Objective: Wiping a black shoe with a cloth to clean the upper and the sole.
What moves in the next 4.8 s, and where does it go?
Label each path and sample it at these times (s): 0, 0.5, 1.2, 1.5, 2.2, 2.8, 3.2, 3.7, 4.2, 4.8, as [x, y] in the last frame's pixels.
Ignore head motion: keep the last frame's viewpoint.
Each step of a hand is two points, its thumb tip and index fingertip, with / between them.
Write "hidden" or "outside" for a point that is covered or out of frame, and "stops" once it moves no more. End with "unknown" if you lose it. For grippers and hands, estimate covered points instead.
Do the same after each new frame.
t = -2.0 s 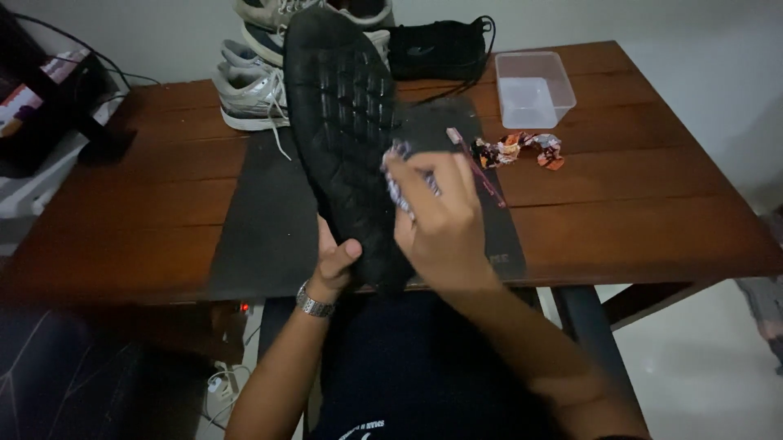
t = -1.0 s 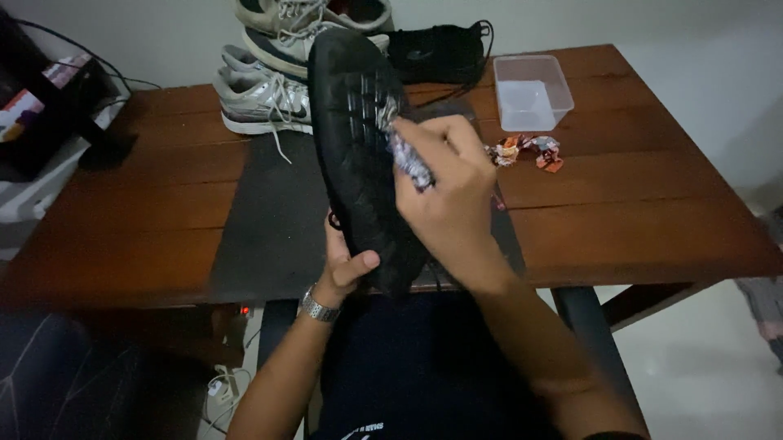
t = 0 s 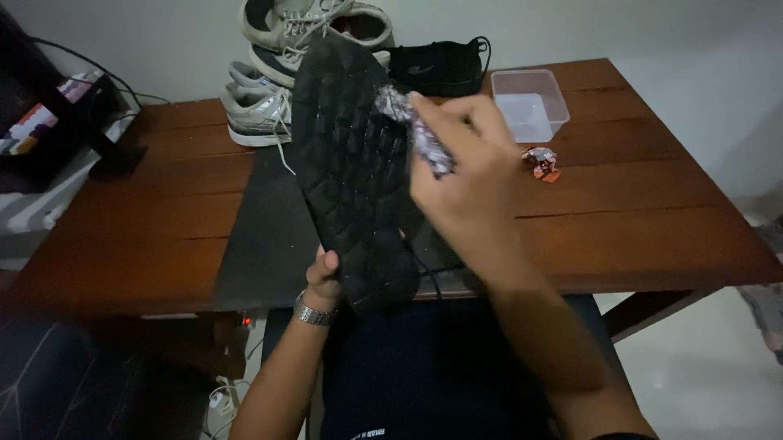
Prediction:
black sneaker: [354, 171] [341, 166] [367, 164] [366, 164] [368, 166] [363, 170] [399, 176] [349, 134] [373, 141] [399, 149]
purple and white patterned cloth: [418, 132] [374, 215] [390, 188] [409, 187] [412, 202] [398, 228] [454, 115] [449, 187] [374, 226] [479, 107]
left hand: [333, 257]/[357, 203] [330, 224]/[340, 184] [348, 233]/[347, 192] [353, 240]/[349, 192] [352, 242]/[345, 195] [348, 232]/[347, 192] [408, 270]/[394, 203] [379, 226]/[305, 167] [376, 214]/[321, 174] [386, 226]/[348, 176]
right hand: [425, 140]/[408, 106] [374, 231]/[352, 217] [407, 182]/[365, 166] [410, 188]/[385, 171] [434, 211]/[398, 194] [415, 232]/[384, 218] [445, 116]/[432, 90] [430, 175]/[428, 174] [371, 220]/[357, 213] [469, 99]/[457, 80]

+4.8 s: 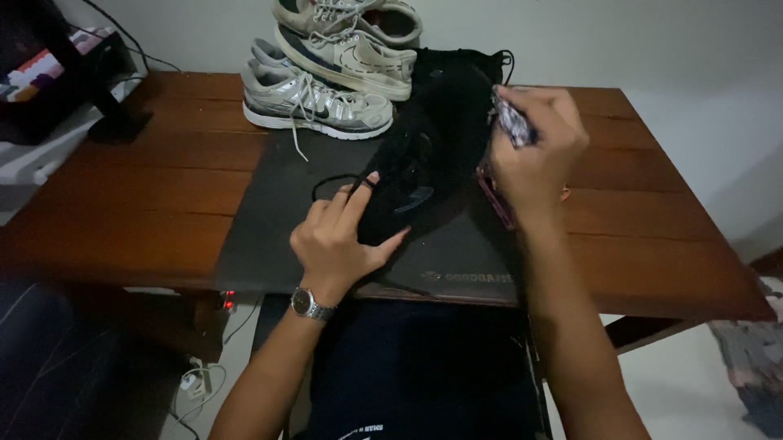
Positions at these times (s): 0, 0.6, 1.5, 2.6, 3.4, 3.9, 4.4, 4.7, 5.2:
black sneaker: [428, 153] [386, 184] [368, 201] [381, 193] [369, 137] [424, 166] [432, 160] [454, 156] [315, 134]
purple and white patterned cloth: [511, 122] [497, 207] [469, 187] [523, 191] [456, 242] [435, 246] [448, 240] [448, 235] [417, 251]
left hand: [403, 227]/[376, 173] [351, 193]/[331, 160] [339, 183]/[352, 175] [330, 207]/[311, 144] [378, 217]/[317, 181] [396, 280]/[390, 195] [416, 255]/[377, 191] [432, 257]/[372, 177] [312, 221]/[259, 153]
right hand: [502, 113]/[495, 93] [482, 210]/[495, 188] [463, 191]/[449, 173] [499, 185]/[503, 155] [428, 196]/[440, 159] [413, 191]/[426, 170] [434, 188]/[435, 162] [449, 175]/[455, 161] [418, 204]/[416, 191]

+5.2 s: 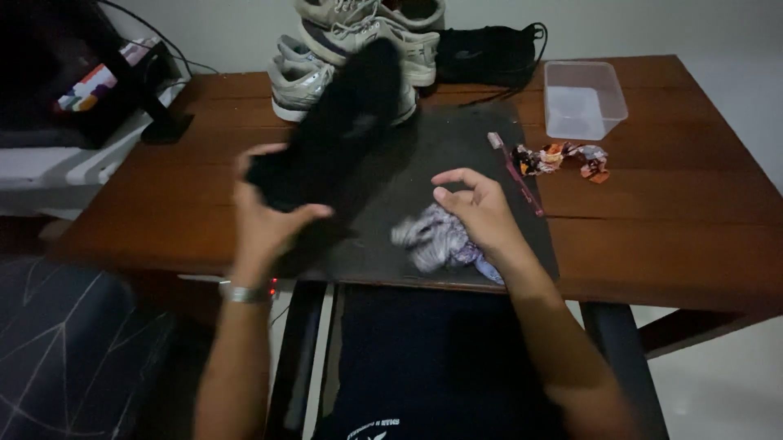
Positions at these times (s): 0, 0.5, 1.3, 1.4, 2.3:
black sneaker: [333, 128] [215, 169] [199, 169] stops
purple and white patterned cloth: [440, 242] [435, 254] [432, 259] [430, 258] [493, 261]
left hand: [332, 214]/[280, 150] [223, 205]/[169, 186] [268, 119]/[178, 87] [333, 97]/[301, 65] [488, 86]/[499, 36]
right hand: [440, 194]/[439, 181] [429, 209]/[425, 205] [412, 229]/[414, 223] [414, 230]/[415, 224] [419, 256]/[429, 255]

